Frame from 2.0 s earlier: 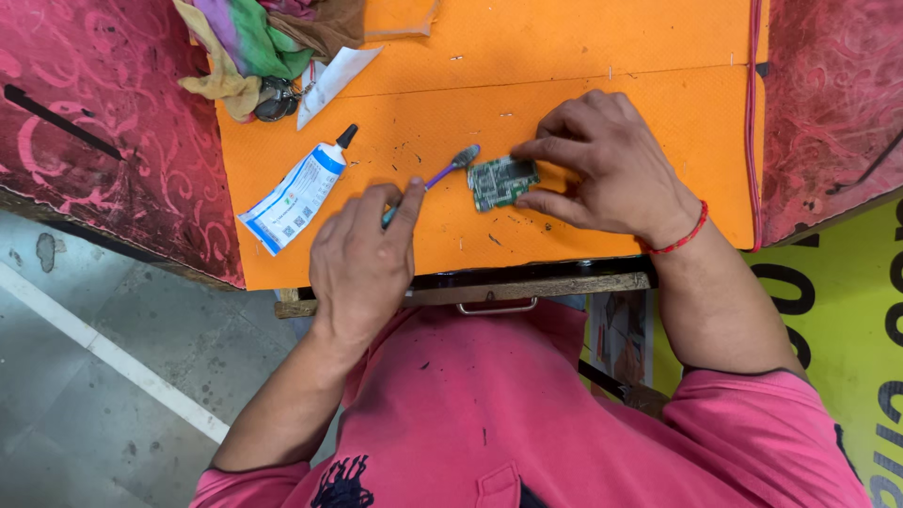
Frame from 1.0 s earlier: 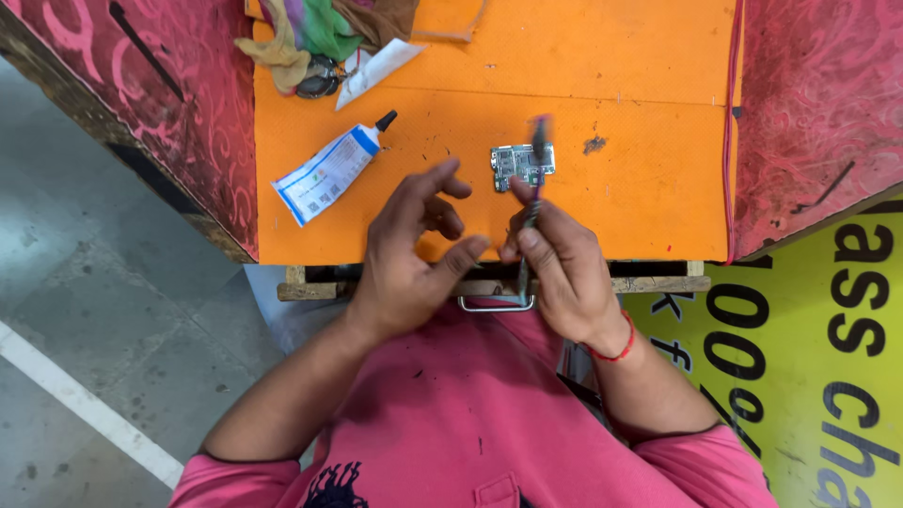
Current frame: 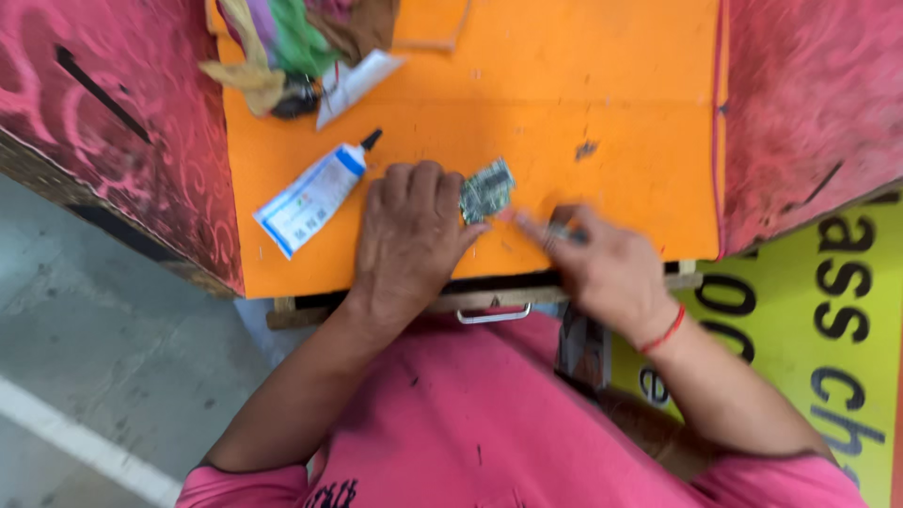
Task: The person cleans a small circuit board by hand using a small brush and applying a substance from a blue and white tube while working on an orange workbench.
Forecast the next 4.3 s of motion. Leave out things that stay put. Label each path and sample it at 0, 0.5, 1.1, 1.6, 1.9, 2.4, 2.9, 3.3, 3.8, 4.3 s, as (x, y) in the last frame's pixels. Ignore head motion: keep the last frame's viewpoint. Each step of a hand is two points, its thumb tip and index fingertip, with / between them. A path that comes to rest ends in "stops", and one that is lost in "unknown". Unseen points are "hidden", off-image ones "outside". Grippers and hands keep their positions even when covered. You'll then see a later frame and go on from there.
small green circuit board: (485, 192) (479, 178) (483, 190) (492, 185) (497, 185) (492, 191) (496, 192) (496, 208) (487, 205) (481, 210)
purple and teal toothbrush: (533, 226) (531, 203) (511, 240) (504, 235) (551, 197) (514, 231) (498, 239) (522, 201) (535, 178) (556, 165)
left hand: (486, 231)/(456, 188) (481, 221)/(448, 183) (483, 225)/(454, 155) (476, 226)/(461, 160) (474, 228)/(461, 166) (475, 226)/(461, 170) (471, 229)/(463, 170) (467, 233)/(479, 153) (466, 232)/(472, 158) (464, 237)/(473, 166)
right hand: (568, 242)/(519, 210) (549, 243)/(508, 198) (545, 258)/(505, 209) (539, 251)/(509, 211) (549, 241)/(519, 196) (539, 254)/(513, 217) (531, 266)/(494, 230) (558, 210)/(520, 203) (558, 201)/(510, 198) (583, 189)/(541, 187)

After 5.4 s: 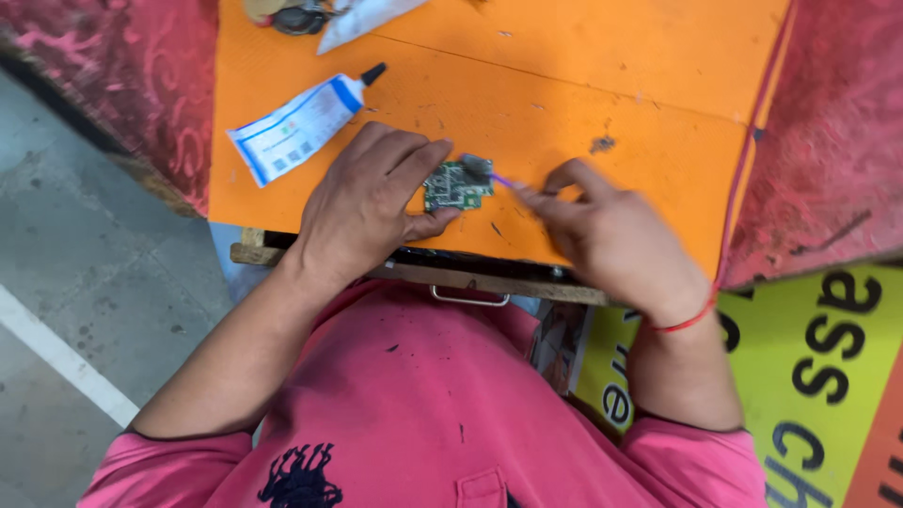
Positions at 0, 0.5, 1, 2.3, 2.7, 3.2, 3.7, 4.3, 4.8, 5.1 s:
small green circuit board: (457, 185) (452, 174) (451, 177) (483, 164) (531, 140) (530, 138) (497, 152) (495, 146) (495, 145) (489, 151)
purple and teal toothbrush: (529, 195) (485, 199) (493, 213) (535, 219) (587, 176) (615, 171) (578, 164) (523, 186) (519, 174) (572, 145)
left hand: (449, 215)/(446, 145) (441, 206)/(432, 158) (443, 207)/(430, 159) (472, 197)/(462, 150) (510, 180)/(502, 114) (506, 178)/(504, 119) (479, 193)/(494, 103) (468, 188)/(467, 112) (468, 185)/(465, 111) (462, 186)/(459, 116)
right hand: (555, 218)/(521, 187) (493, 237)/(479, 193) (493, 249)/(481, 209) (539, 250)/(530, 204) (572, 211)/(566, 164) (606, 196)/(596, 156) (580, 191)/(556, 161) (559, 195)/(518, 166) (546, 193)/(513, 166) (571, 188)/(540, 155)

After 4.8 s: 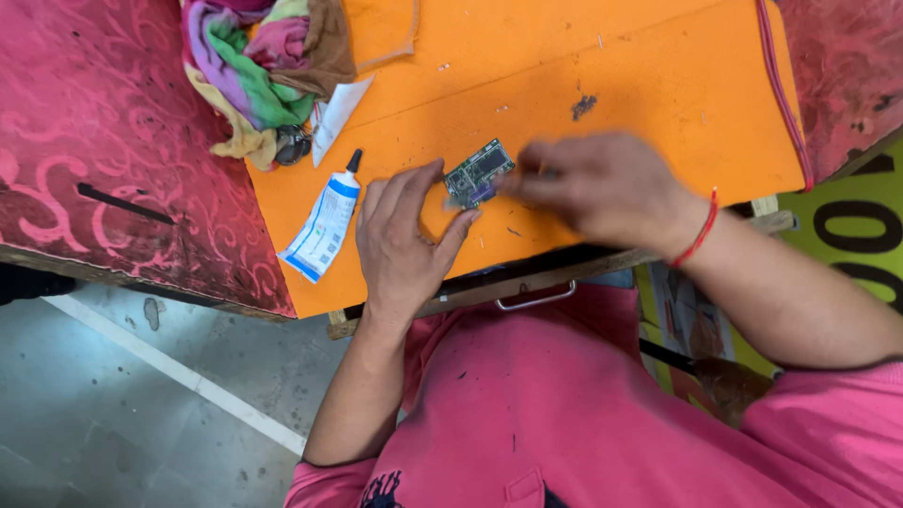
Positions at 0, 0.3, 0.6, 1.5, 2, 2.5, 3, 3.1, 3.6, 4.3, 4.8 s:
small green circuit board: (478, 174) (477, 180) (477, 177) (483, 178) (497, 168) (498, 167) (498, 170) (500, 173) (505, 176) (494, 190) (496, 188)
purple and teal toothbrush: (515, 183) (551, 134) (545, 161) (547, 171) (551, 191) (554, 189) (543, 191) (566, 137) (576, 131) (557, 143) (551, 139)
left hand: (475, 215)/(437, 164) (471, 217)/(437, 169) (472, 216)/(435, 168) (474, 213)/(448, 167) (500, 211)/(464, 160) (498, 210)/(468, 162) (502, 208)/(465, 160) (503, 210)/(466, 163) (516, 214)/(479, 172) (498, 217)/(455, 157) (495, 218)/(457, 161)
right hand: (550, 186)/(503, 181) (574, 169)/(523, 160) (573, 167)/(534, 158) (587, 183)/(525, 174) (590, 188)/(528, 178) (594, 181)/(538, 174) (579, 191)/(526, 178) (593, 171)/(542, 158) (599, 148)/(547, 148) (585, 149)/(543, 153) (585, 155)/(529, 160)

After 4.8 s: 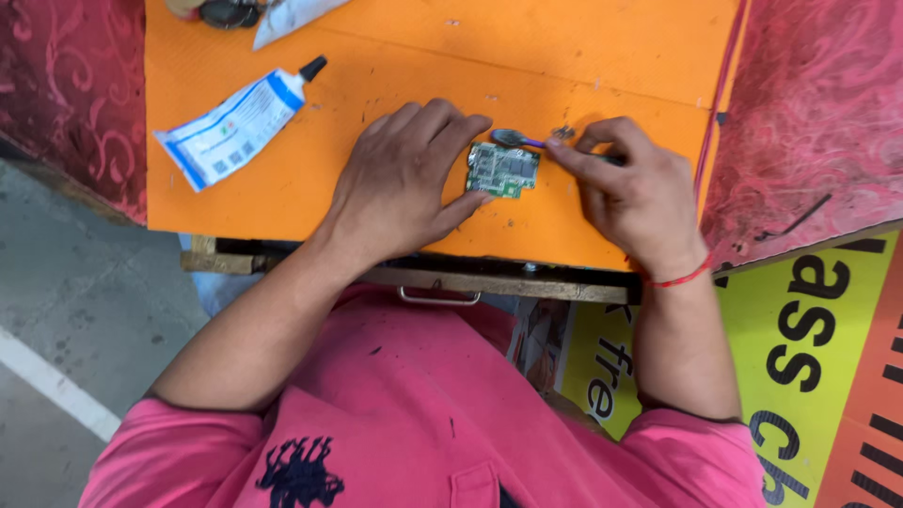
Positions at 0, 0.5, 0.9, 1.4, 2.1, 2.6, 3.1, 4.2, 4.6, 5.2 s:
small green circuit board: (502, 169) (504, 169) (497, 164) (497, 146) stops
purple and teal toothbrush: (564, 150) (561, 157) (543, 180) (530, 193) (529, 184) (540, 193) (511, 201) (533, 213) (557, 188) (547, 189)
left hand: (482, 198)/(481, 121) (483, 198)/(477, 135) (486, 195)/(467, 148) (483, 182)/(473, 125) stops
right hand: (582, 179)/(538, 158) (572, 186)/(537, 165) (565, 200)/(529, 177) (539, 217)/(519, 179) (522, 227)/(523, 175) (546, 238)/(536, 178) (528, 232)/(507, 178) (557, 241)/(534, 184) (555, 222)/(547, 167) (546, 225)/(531, 172)

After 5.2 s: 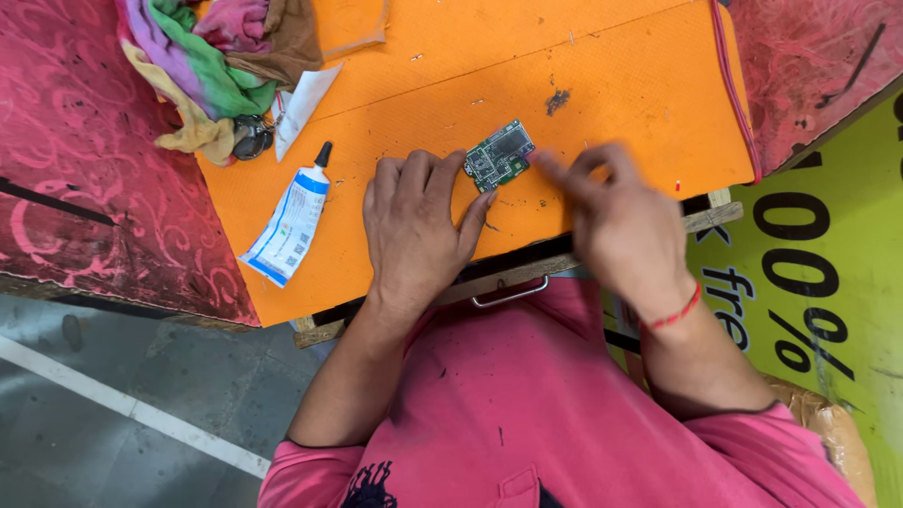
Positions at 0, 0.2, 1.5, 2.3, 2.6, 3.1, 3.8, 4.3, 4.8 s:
small green circuit board: (498, 155) (497, 154) (496, 154) (538, 87) (539, 79) (536, 61) stops
purple and teal toothbrush: (560, 172) (535, 187) (569, 103) (600, 11) (594, 38) outside (589, 43) (612, 12) (587, 28)
left hand: (491, 197)/(461, 153) (489, 198)/(461, 154) (496, 194)/(460, 148) (509, 123)/(499, 72) (517, 120)/(504, 60) (530, 111)/(497, 62) (529, 111)/(499, 49) stops
right hand: (576, 204)/(537, 166) (556, 214)/(516, 176) (584, 115)/(555, 104) (607, 25)/(584, 33) (606, 30)/(572, 19) outside (602, 49)/(557, 52) (639, 17)/(587, 25) (586, 39)/(559, 46)

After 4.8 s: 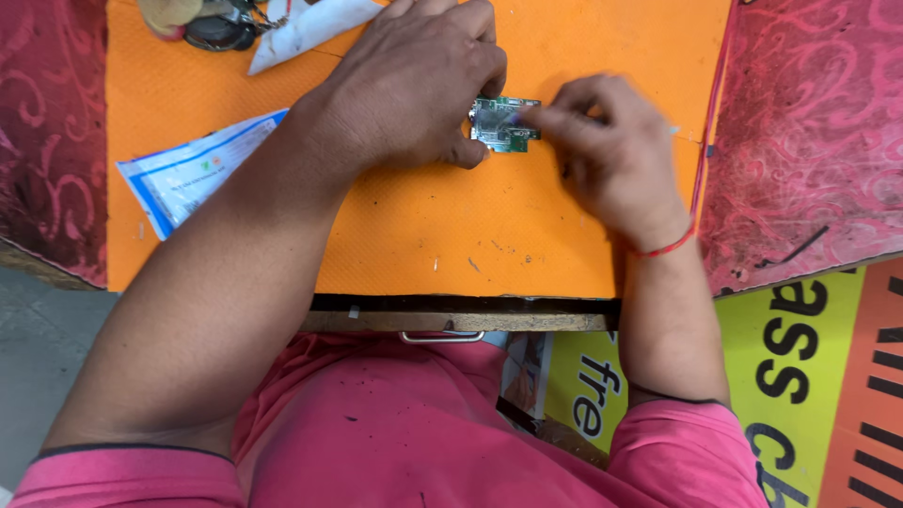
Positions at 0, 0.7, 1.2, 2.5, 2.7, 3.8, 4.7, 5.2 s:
small green circuit board: (504, 124) (484, 152) (485, 146) (478, 148) (478, 150) (471, 152) (476, 153) (483, 150)
purple and teal toothbrush: (562, 121) (559, 149) (538, 156) (548, 154) (555, 148) (551, 164) (563, 153) (565, 140)
left hand: (472, 161)/(482, 86) (450, 182)/(461, 123) (447, 182)/(462, 117) (443, 180)/(462, 114) (442, 179)/(462, 114) (422, 173)/(471, 116) (426, 166)/(473, 113) (438, 172)/(472, 107)
right hand: (553, 131)/(534, 119) (554, 165)/(535, 146) (531, 174)/(518, 148) (532, 162)/(527, 148) (525, 164)/(521, 143) (532, 184)/(509, 169) (549, 186)/(535, 169) (524, 175)/(506, 156)

